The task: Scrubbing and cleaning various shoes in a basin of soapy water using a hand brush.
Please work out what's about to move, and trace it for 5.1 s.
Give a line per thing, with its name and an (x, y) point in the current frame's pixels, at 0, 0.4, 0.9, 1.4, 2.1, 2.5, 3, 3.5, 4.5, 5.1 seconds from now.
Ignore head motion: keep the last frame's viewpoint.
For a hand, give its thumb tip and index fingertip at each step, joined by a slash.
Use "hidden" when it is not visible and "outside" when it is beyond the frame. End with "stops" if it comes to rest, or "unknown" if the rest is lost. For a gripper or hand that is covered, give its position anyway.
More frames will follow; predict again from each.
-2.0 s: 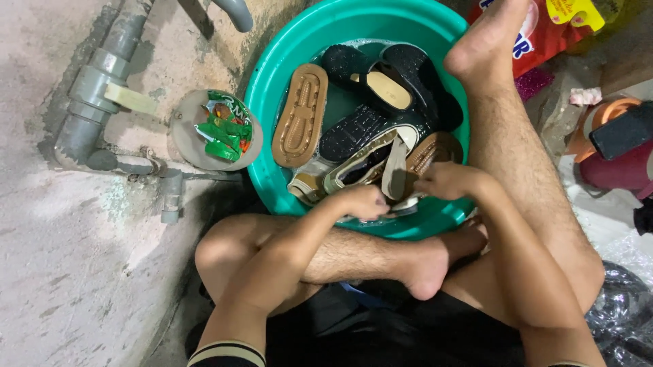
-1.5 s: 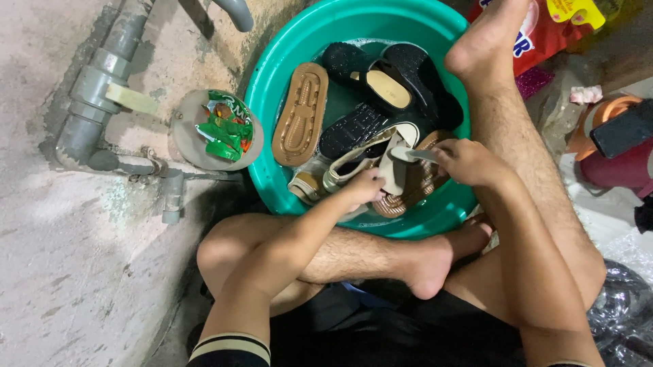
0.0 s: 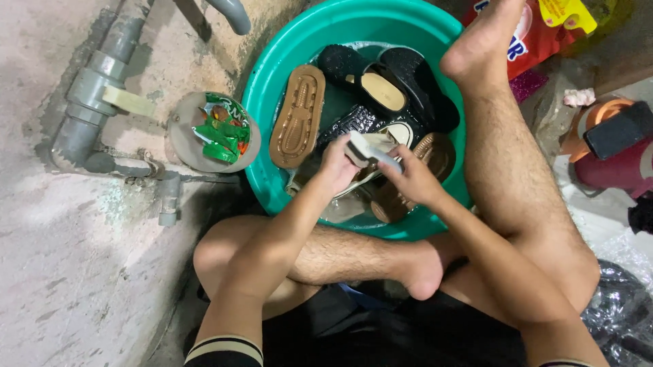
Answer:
white scrub brush with grey handle: (371, 153) (375, 151) (387, 147) (397, 147) (377, 154) (368, 161) (394, 147) (406, 137) (419, 135) (405, 145)
left hand: (347, 137)/(352, 135) (343, 137)/(352, 135) (342, 136)/(349, 134) (346, 137)/(353, 135) (340, 133)/(348, 132) (340, 134)/(347, 133) (346, 133)/(354, 132) (350, 134)/(357, 129) (370, 147)/(361, 127) (350, 138)/(370, 134)
right hand: (380, 168)/(387, 158) (381, 168)/(379, 150) (393, 159)/(391, 145) (397, 158)/(394, 145) (378, 174)/(375, 153) (377, 183)/(372, 156) (401, 161)/(411, 155) (407, 155)/(412, 138) (418, 153)/(428, 135) (401, 167)/(410, 145)

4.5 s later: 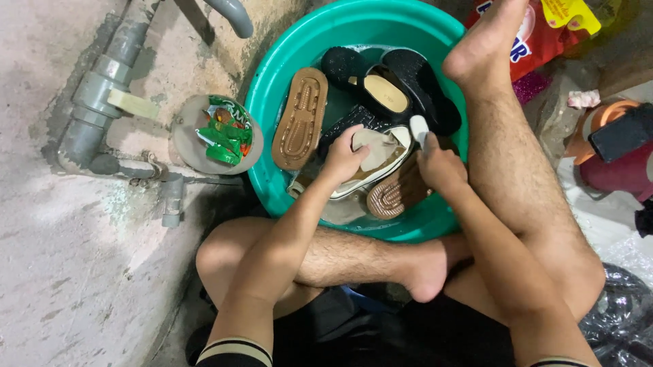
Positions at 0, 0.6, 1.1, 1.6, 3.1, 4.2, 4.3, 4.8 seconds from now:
white scrub brush with grey handle: (421, 136) (407, 146) (408, 142) (412, 142) (411, 150) (408, 224) (404, 218) (393, 209)
tan canvas sneaker with white sole: (374, 159) (374, 159) (372, 162) (374, 166) (379, 173) (375, 305) stops
left hand: (372, 147)/(363, 128) (352, 138)/(372, 134) (360, 144)/(371, 142) (374, 181)/(375, 186) (369, 192)/(363, 168) (394, 252)/(394, 222) (387, 255)/(390, 222) (389, 249)/(389, 217)
right hand: (420, 154)/(430, 136) (403, 167)/(412, 145) (409, 165)/(418, 143) (412, 163)/(422, 142) (413, 172)/(420, 145) (413, 236)/(414, 225) (406, 229)/(406, 219) (405, 229)/(406, 227)

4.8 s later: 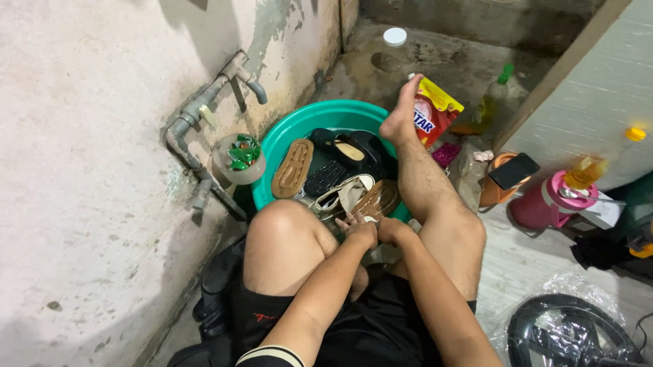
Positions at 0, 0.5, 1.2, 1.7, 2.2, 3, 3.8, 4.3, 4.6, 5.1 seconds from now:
white scrub brush with grey handle: (371, 220) (371, 216) (367, 212) (381, 215) (385, 199) (429, 166) (401, 135) (385, 98) (376, 91) (364, 134)
tan canvas sneaker with white sole: (344, 195) (354, 192) (360, 191) (362, 185) (354, 180) (357, 178) (354, 150) (351, 71) (322, 55) (325, 77)
left hand: (367, 240)/(368, 224) (344, 211)/(342, 189) (350, 225)/(344, 194) (339, 213)/(342, 194) (337, 212)/(337, 191) (342, 205)/(337, 189) (361, 150)/(351, 153) (344, 83)/(341, 105) (326, 74)/(329, 100) (324, 101)/(318, 124)
right hand: (378, 232)/(380, 237) (373, 223)/(380, 223) (370, 222)/(375, 220) (385, 221)/(388, 218) (392, 214)/(397, 200) (438, 182)/(456, 172) (409, 138)/(417, 146) (384, 107)/(401, 106) (378, 100)/(383, 99) (370, 142)/(380, 135)

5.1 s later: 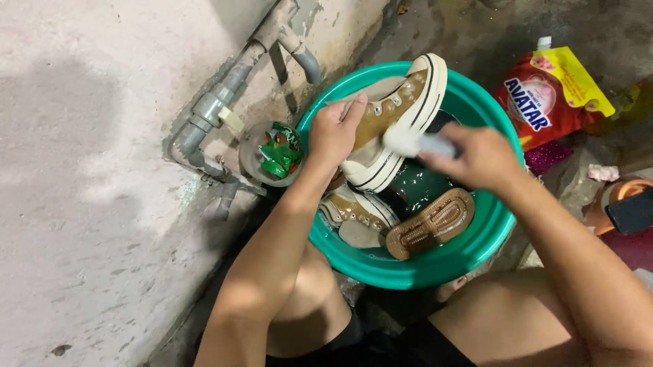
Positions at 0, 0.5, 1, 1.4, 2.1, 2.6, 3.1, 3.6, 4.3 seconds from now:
white scrub brush with grey handle: (418, 143) (455, 114) (432, 144) (446, 123) (437, 129) (461, 114) (436, 138) (437, 136) (455, 132)
tan canvas sneaker with white sole: (393, 120) (401, 120) (409, 123) (405, 115) (403, 116) (402, 121) (403, 128) (401, 127) (415, 136)
left hand: (362, 99)/(351, 133) (377, 98)/(363, 133) (386, 101)/(365, 133) (378, 94)/(368, 126) (379, 96)/(360, 130) (385, 99)/(362, 133) (385, 101)/(355, 131) (387, 102)/(360, 133) (406, 103)/(401, 120)
right hand: (429, 158)/(442, 144) (453, 132)/(471, 127) (440, 159)/(458, 150) (444, 139)/(468, 137) (438, 149)/(456, 144) (460, 130)/(483, 130) (443, 156)/(459, 149) (441, 156)/(457, 150) (453, 147)/(466, 146)

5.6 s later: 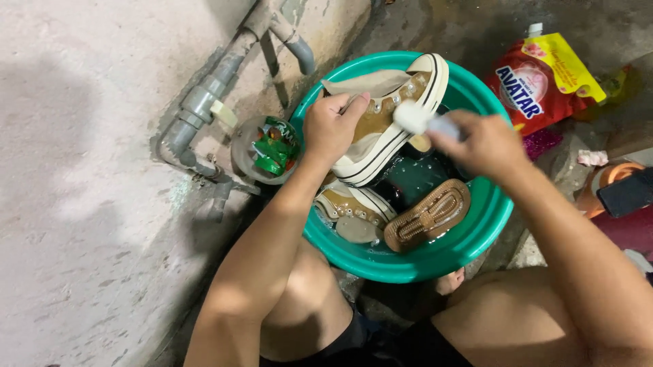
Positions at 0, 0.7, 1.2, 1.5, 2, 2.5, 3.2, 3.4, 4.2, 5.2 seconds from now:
white scrub brush with grey handle: (425, 121) (440, 114) (447, 120) (441, 120) (441, 112) (434, 143) (447, 139) (481, 116) (448, 145) (538, 82)
tan canvas sneaker with white sole: (387, 116) (385, 125) (391, 130) (391, 125) (391, 123) (404, 123) (408, 126) (409, 127) (404, 140) (449, 117)
left hand: (364, 98)/(347, 125) (367, 103)/(350, 128) (384, 101)/(348, 128) (382, 96)/(357, 127) (373, 92)/(365, 121) (387, 93)/(373, 122) (394, 95)/(372, 127) (403, 97)/(371, 129) (400, 102)/(366, 132) (408, 112)/(393, 117)
right hand: (435, 135)/(447, 121) (445, 129)/(464, 117) (451, 136)/(465, 128) (444, 137)/(457, 132) (449, 128)/(466, 123) (438, 159)/(452, 156) (450, 158)/(465, 159) (477, 133)/(499, 145) (448, 164)/(466, 168) (479, 105)/(492, 111)

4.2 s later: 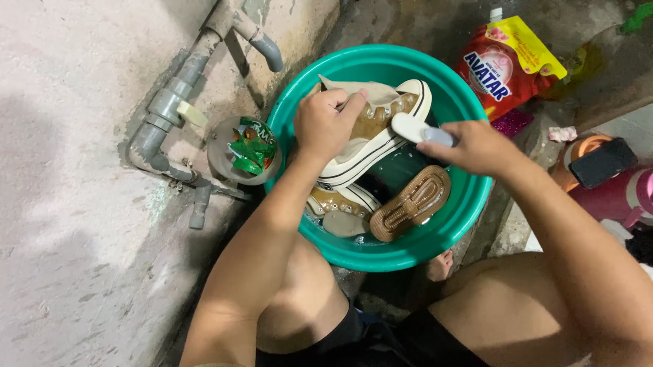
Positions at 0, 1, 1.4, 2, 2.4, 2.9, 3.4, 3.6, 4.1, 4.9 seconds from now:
white scrub brush with grey handle: (421, 131) (496, 59) (479, 64) (458, 74) (419, 117) (384, 106) (396, 88) (412, 99) (415, 142) (406, 88)
tan canvas sneaker with white sole: (372, 128) (416, 102) (407, 115) (395, 120) (369, 115) (346, 116) (349, 123) (360, 127) (373, 113) (351, 120)
left hand: (364, 92)/(334, 125) (373, 101)/(363, 108) (400, 105)/(392, 123) (422, 150)/(401, 89) (379, 149)/(361, 107) (375, 135)/(347, 105) (349, 100)/(358, 108) (366, 103)/(376, 107) (377, 68)/(377, 78) (347, 75)/(359, 103)
right hand: (423, 150)/(442, 152) (442, 88)/(457, 93) (416, 121)/(444, 100) (441, 107)/(453, 101) (427, 135)/(435, 107) (394, 128)/(398, 99) (404, 108)/(406, 76) (425, 121)/(425, 90) (426, 151)/(425, 131) (419, 105)/(411, 75)

